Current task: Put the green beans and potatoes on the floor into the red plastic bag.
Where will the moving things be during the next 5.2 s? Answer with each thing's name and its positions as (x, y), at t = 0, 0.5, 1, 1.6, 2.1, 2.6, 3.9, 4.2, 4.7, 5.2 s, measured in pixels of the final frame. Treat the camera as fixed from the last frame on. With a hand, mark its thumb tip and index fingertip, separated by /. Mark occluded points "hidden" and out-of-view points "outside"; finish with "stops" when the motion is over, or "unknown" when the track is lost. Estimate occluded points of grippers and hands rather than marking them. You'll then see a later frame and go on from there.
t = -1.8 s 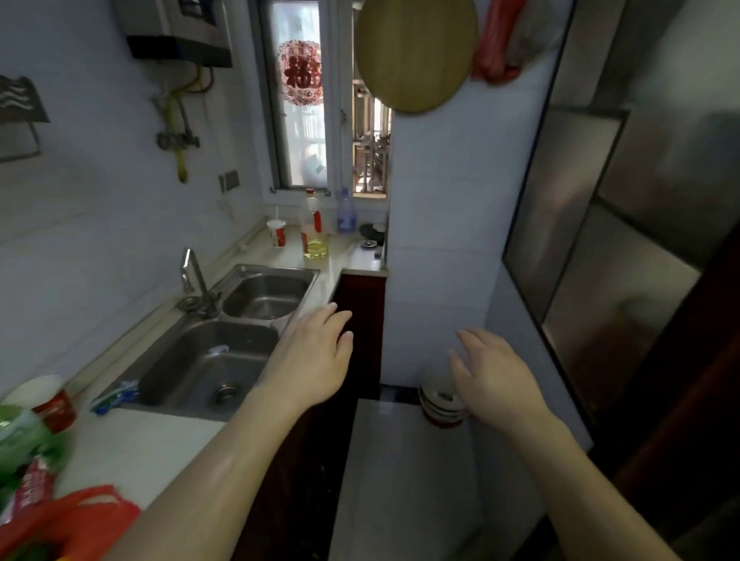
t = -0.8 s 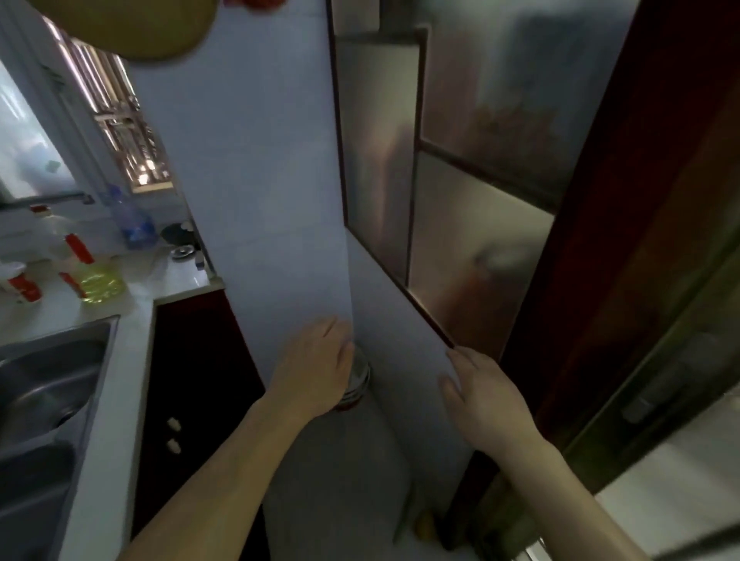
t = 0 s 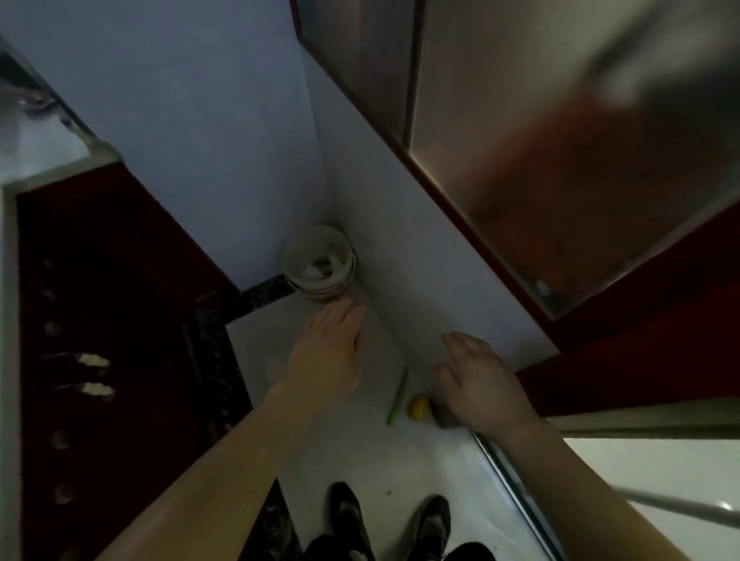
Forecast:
green bean pod: (398, 396) (398, 396) (398, 396) (401, 389) (402, 386) (396, 383) (354, 336) (318, 313) (189, 256) outside
yellow potato: (419, 407) (419, 407) (419, 407) (415, 409) (415, 409) (411, 408) (390, 370) (372, 352) (290, 282) (50, 121)
left hand: (361, 332)/(358, 305) (381, 376)/(376, 364) (389, 394)/(385, 384) (397, 412)/(397, 395) (397, 408)/(397, 395) (388, 405)/(389, 392) (344, 376)/(345, 350) (303, 365)/(311, 334) (183, 335)/(178, 282) outside
right hand: (443, 364)/(449, 350) (425, 398)/(428, 405) (410, 409)/(414, 411) (408, 418)/(418, 394) (408, 415)/(418, 393) (405, 417)/(413, 394) (377, 388)/(388, 344) (361, 375)/(371, 328) (268, 331)/(288, 232) outside

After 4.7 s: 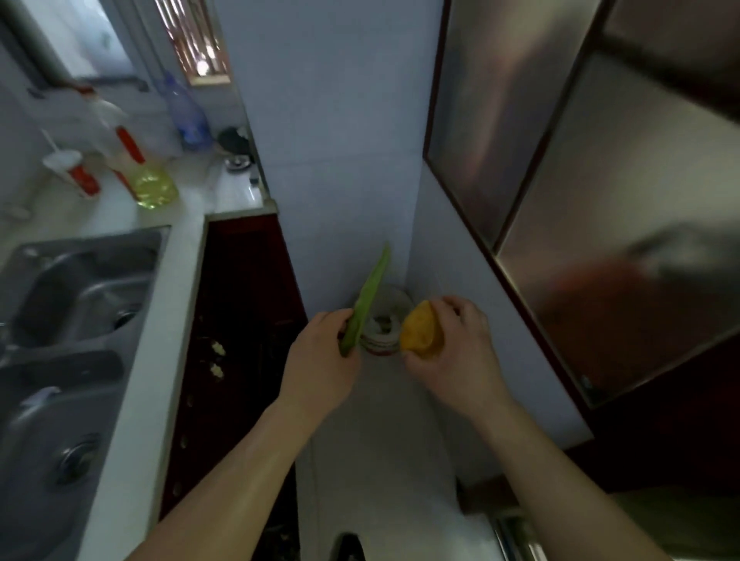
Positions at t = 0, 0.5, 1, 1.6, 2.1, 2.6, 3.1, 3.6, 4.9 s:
green bean pod: (367, 300) (302, 198) (264, 185) outside hidden hidden hidden hidden outside
yellow potato: (421, 330) (385, 246) (385, 229) (80, 389) hidden hidden hidden hidden outside
left hand: (354, 344)/(359, 313) (303, 269)/(299, 225) (265, 278)/(249, 210) outside unknown
right hand: (408, 354)/(430, 301) (362, 274)/(394, 195) (364, 269)/(389, 161) (27, 491)/(35, 278) unknown

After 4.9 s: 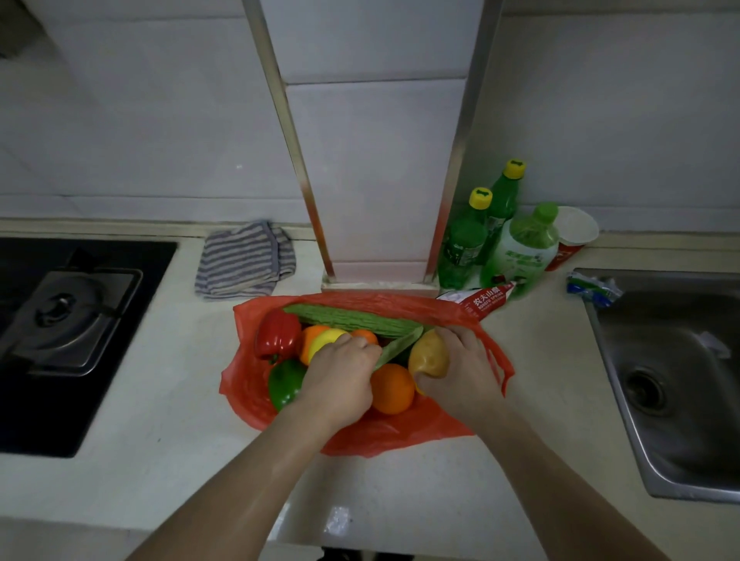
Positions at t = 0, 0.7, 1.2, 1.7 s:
left hand: (362, 369)/(381, 357) (365, 378)/(382, 359) (367, 375)/(384, 353) (365, 371)/(379, 342)

